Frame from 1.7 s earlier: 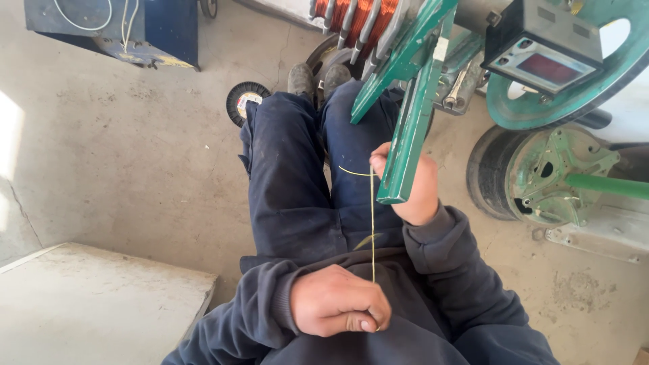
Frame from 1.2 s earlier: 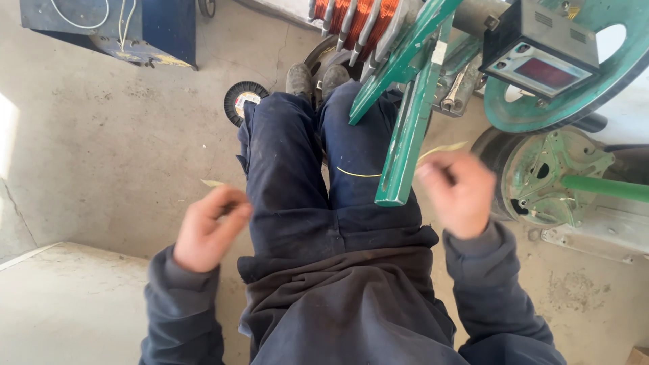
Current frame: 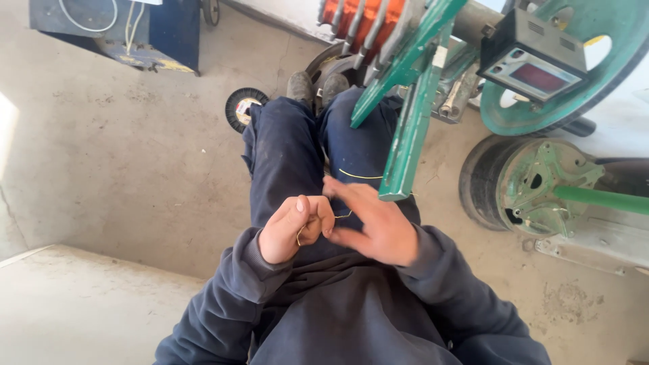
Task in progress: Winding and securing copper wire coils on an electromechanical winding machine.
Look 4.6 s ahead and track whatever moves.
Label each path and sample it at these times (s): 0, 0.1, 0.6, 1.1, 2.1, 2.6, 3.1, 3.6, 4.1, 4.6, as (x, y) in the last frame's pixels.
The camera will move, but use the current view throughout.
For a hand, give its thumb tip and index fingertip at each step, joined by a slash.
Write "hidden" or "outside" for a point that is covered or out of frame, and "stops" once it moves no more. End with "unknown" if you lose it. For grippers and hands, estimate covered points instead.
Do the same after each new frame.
yellow tie string: (302, 233) (326, 212) (314, 162) (342, 128) (345, 104) (355, 102) (366, 88) (366, 69) (356, 85) (319, 118)
yellow tie string: (344, 215) (378, 171) stops
left hand: (299, 198)/(324, 233) (292, 196)/(317, 226) (307, 162)/(329, 164) (360, 83)/(355, 119) (353, 62)/(361, 92) (363, 65)/(356, 95) (326, 18)/outside (341, 19)/(346, 13) (327, 95)/(339, 75) (304, 124)/(314, 115)
right hand: (338, 237)/(337, 181) (331, 220)/(324, 202) (328, 177)/(318, 177) (348, 141)/(331, 143) (356, 120)/(337, 121) (362, 117)/(343, 115) (374, 94)/(352, 92) (375, 87)/(351, 89) (354, 95)/(336, 97) (327, 164)/(332, 144)

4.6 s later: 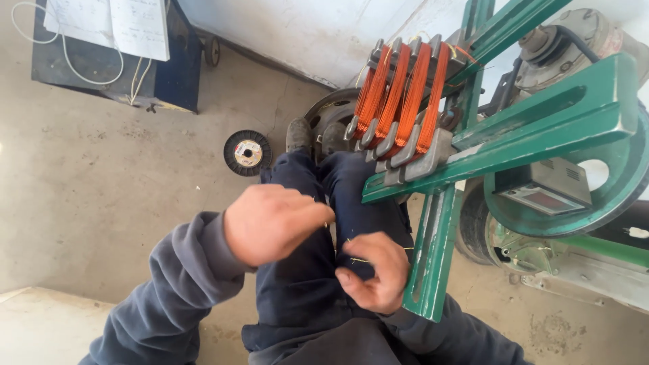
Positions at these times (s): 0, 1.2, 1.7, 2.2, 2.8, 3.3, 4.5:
yellow tie string: (329, 223) (365, 180) (362, 186) (363, 187) (365, 172) (360, 147) (356, 176)
left hand: (313, 228)/(324, 221) (327, 139)/(334, 129) (353, 135)/(370, 125) (346, 128)/(356, 123) (364, 126)/(367, 132) (329, 152)/(332, 160) (350, 171)/(361, 163)
right hand: (336, 270)/(341, 246) (371, 178)/(353, 177) (374, 171)/(353, 176) (377, 167)/(353, 174) (379, 164)/(352, 171) (366, 179)/(351, 175) (323, 280)/(315, 282)

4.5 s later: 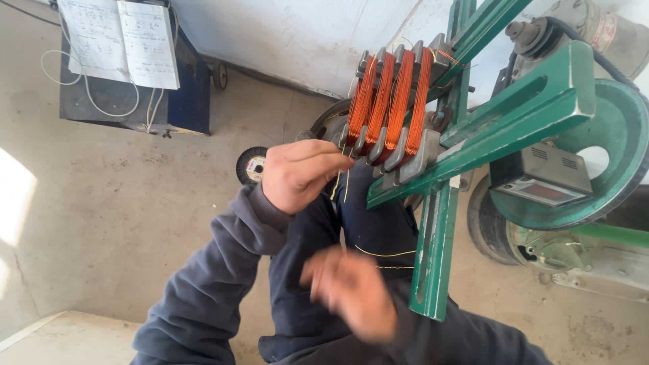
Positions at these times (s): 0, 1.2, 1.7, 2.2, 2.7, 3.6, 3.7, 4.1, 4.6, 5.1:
yellow tie string: (344, 174) (361, 153) (352, 154) (355, 155) (346, 170) (361, 140) (361, 139) (360, 139) (361, 151) (351, 155)
left hand: (338, 170)/(347, 162) (341, 168)/(339, 141) (339, 176)/(337, 164) (338, 173)/(334, 162) (332, 173)/(324, 169) (334, 178)/(342, 165) (338, 184)/(347, 177) (334, 164)/(339, 155) (351, 174)/(349, 161) (338, 172)/(341, 162)
right hand: (322, 278)/(315, 281) (352, 190)/(357, 179) (336, 195)/(336, 167) (341, 175)/(344, 163) (334, 157)/(338, 150) (355, 126)/(365, 129) (357, 124)/(364, 126) (355, 125)/(367, 130) (358, 186)/(371, 181) (353, 174)/(348, 153)

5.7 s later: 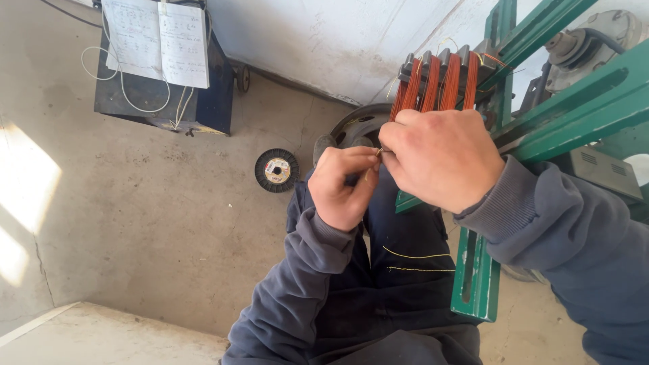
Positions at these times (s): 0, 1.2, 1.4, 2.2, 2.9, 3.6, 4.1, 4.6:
yellow tie string: (381, 151) (393, 145) (394, 146) (390, 111) stops
yellow tie string: (421, 270) (421, 270) (421, 270) (452, 260) (437, 296) (379, 143) (380, 131) (388, 124)
green winding frame with copper coils: (490, 127) (490, 127) (490, 127) (490, 127) (490, 127) (490, 127) (490, 127) (481, 138)
twisted copper wire tool: hidden hidden hidden hidden hidden hidden outside (433, 287)
left hand: (373, 166)/(372, 158) (374, 172)/(384, 164) (376, 173)/(386, 164) (452, 281)/(457, 271) (441, 310)/(437, 302) (370, 162)/(364, 156) (375, 143)/(368, 138) (391, 129)/(367, 128)
right hand: (386, 150)/(400, 150) (411, 133)/(425, 126) (411, 134)/(427, 125) (468, 271)/(469, 258) (457, 307)/(463, 302) unknown

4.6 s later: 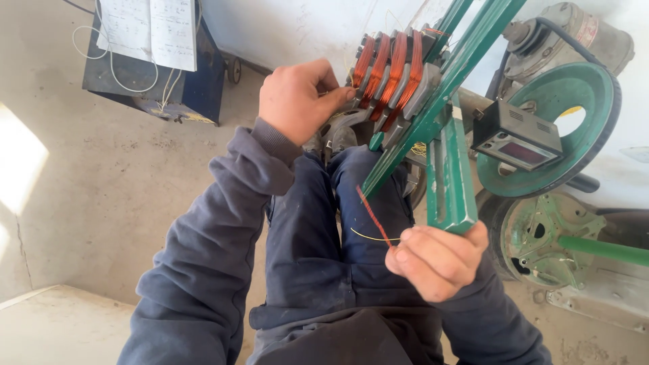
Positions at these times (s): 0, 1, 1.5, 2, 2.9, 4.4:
yellow tie string: (354, 93) (348, 70) (356, 46) (360, 73) hidden hidden
green winding frame with copper coils: (428, 99) (428, 87) (432, 78) (432, 78) (415, 79) (396, 68)
twisted copper wire tool: (375, 218) (392, 168) (455, 173) (555, 181) (384, 105) (385, 102)
left hand: (352, 91)/(332, 91) (359, 72)/(344, 73) (364, 61)/(348, 65) (361, 76)/(348, 77) (359, 84)/(345, 83) (357, 102)/(346, 74)
right hand: (390, 242)/(404, 256) (408, 203)/(407, 204) (408, 227)/(416, 230) (609, 198)/(631, 179) (402, 129)/(397, 112) (435, 131)/(403, 123)

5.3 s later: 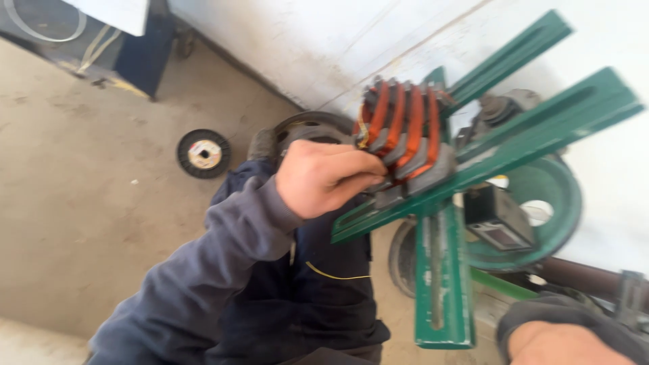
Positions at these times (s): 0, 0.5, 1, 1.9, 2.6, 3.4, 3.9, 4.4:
yellow tie string: hidden (370, 154) (366, 140) (395, 165) (379, 174) (377, 161) (386, 158) (395, 145)
left hand: (376, 183)/(380, 171) (358, 167)/(359, 156) (365, 162)/(364, 147) (384, 177)/(384, 179) (375, 183)/(385, 174) (365, 180)/(376, 165) (368, 180)/(374, 176) (362, 190)/(377, 182)

